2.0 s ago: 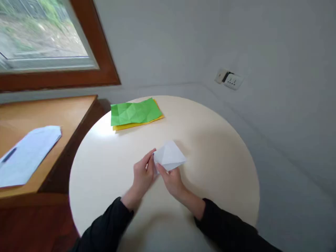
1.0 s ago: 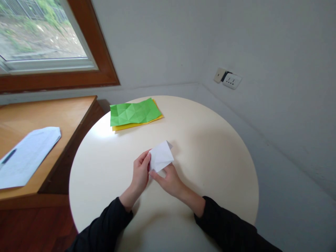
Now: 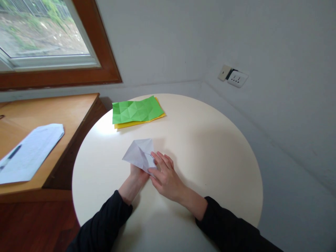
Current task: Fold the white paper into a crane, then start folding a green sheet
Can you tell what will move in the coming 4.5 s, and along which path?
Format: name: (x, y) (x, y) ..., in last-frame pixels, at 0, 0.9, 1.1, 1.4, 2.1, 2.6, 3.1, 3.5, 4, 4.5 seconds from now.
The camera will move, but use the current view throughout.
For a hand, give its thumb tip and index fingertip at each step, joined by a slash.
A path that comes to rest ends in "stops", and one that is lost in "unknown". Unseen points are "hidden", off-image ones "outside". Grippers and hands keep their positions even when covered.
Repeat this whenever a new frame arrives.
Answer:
folded white paper: (140, 155) (157, 158) (158, 157) (159, 157) (171, 155) (171, 154) (170, 153) (171, 154) (175, 161) (165, 163)
left hand: (141, 149)/(147, 148) (154, 149)/(158, 152) (155, 150)/(159, 152) (155, 152)/(159, 153) (164, 155)/(169, 155) (164, 156)/(166, 154) (162, 156)/(163, 155) (160, 156)/(162, 157) (163, 159)/(166, 157) (161, 159)/(166, 155)
right hand: (153, 176)/(147, 173) (160, 160)/(161, 156) (161, 161)/(160, 154) (155, 167)/(158, 154) (161, 158)/(163, 159) (163, 156)/(164, 153) (170, 152)/(175, 146) (181, 149)/(184, 135) (179, 151)/(174, 149) (175, 156)/(168, 153)

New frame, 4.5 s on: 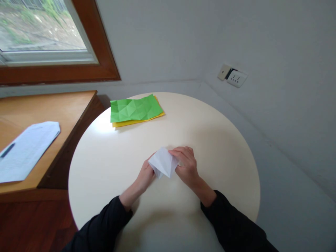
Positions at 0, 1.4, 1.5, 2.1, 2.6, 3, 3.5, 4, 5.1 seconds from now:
folded white paper: (164, 162) (158, 164) (166, 159) (160, 162) (161, 167) (158, 166) (161, 165) (167, 159) (170, 163)
left hand: (160, 159)/(165, 155) (163, 160)/(166, 160) (164, 163)/(167, 165) (164, 161)/(167, 160) (168, 167)/(170, 164) (154, 152)/(161, 158) (155, 151)/(163, 156) (160, 159)/(163, 156) (162, 165)/(165, 161)
right hand: (174, 155)/(167, 152) (165, 157)/(162, 155) (167, 154)/(168, 157) (166, 156)/(168, 158) (169, 156)/(167, 156) (175, 158)/(162, 158) (170, 164)/(163, 165) (171, 160)/(163, 161) (175, 160)/(176, 166)

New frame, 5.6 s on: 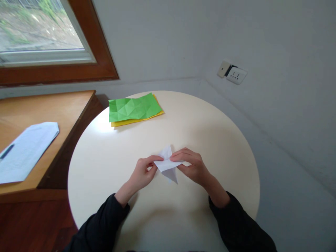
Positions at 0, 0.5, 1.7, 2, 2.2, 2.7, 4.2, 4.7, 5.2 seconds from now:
folded white paper: (168, 164) (169, 161) (168, 161) (168, 163) (168, 165) (168, 164) (166, 156) (167, 155) (170, 156)
left hand: (158, 165)/(164, 160) (155, 158)/(163, 158) (157, 158)/(162, 160) (160, 161)/(162, 162) (161, 160)/(163, 163) (159, 155)/(160, 161) (155, 160)/(161, 152) (156, 162)/(161, 151) (157, 165)/(168, 152)
right hand: (173, 160)/(170, 162) (175, 158)/(174, 160) (171, 157)/(174, 160) (171, 156)/(171, 155) (170, 157)/(171, 149) (167, 155)/(172, 149) (173, 153)/(167, 150) (179, 155)/(171, 153) (180, 156)/(173, 154)

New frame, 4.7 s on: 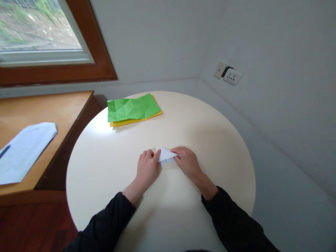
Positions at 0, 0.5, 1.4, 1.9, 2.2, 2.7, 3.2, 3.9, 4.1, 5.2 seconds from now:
left hand: (155, 161)/(160, 150) (155, 165)/(167, 152) (158, 163)/(166, 152) (161, 164)/(167, 153) (162, 165)/(164, 152) (164, 166)/(163, 152) (158, 163)/(162, 153) (158, 163)/(162, 158) (157, 163)/(161, 158) (160, 164)/(162, 158)
right hand: (177, 155)/(170, 152) (179, 155)/(171, 153) (183, 160)/(181, 161) (184, 161)/(175, 157) (187, 164)/(177, 156) (175, 167)/(168, 159) (175, 166)/(171, 154) (177, 165)/(170, 157) (178, 165)/(170, 158) (175, 166)/(170, 155)

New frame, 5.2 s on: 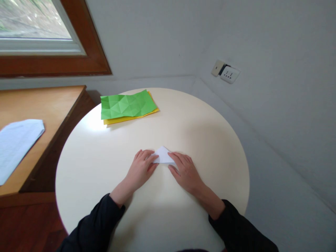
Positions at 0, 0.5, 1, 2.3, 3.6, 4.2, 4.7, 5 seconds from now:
left hand: (156, 163)/(158, 157) (156, 162)/(159, 156) (151, 161)/(157, 155) (158, 162)/(163, 160) (153, 157)/(153, 157) (157, 161)/(155, 161) (152, 157)/(154, 156) (149, 156)/(152, 155)
right hand: (171, 165)/(167, 154) (171, 164)/(168, 157) (170, 165)/(171, 154) (176, 163)/(171, 159) (175, 158)/(170, 157) (171, 160)/(168, 157) (173, 163)/(170, 160) (178, 162)/(169, 158)

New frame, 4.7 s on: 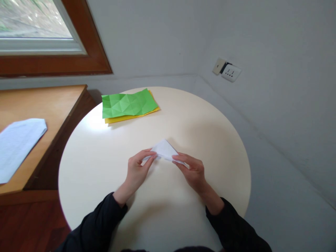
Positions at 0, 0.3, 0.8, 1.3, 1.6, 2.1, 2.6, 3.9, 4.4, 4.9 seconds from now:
left hand: (154, 156)/(156, 154) (151, 155)/(154, 153) (154, 156)/(154, 156) (155, 156)/(156, 156) (157, 159)/(158, 155) (154, 158)/(157, 157) (154, 162)/(160, 155) (162, 166)/(161, 150) (156, 155)/(151, 145) (159, 156)/(157, 146)
right hand: (174, 161)/(171, 158) (180, 160)/(171, 156) (178, 160)/(172, 157) (178, 159)/(174, 156) (181, 154)/(178, 153) (176, 157)/(172, 156) (175, 162)/(169, 156) (169, 167)/(167, 153) (172, 156)/(171, 147) (165, 162)/(162, 152)

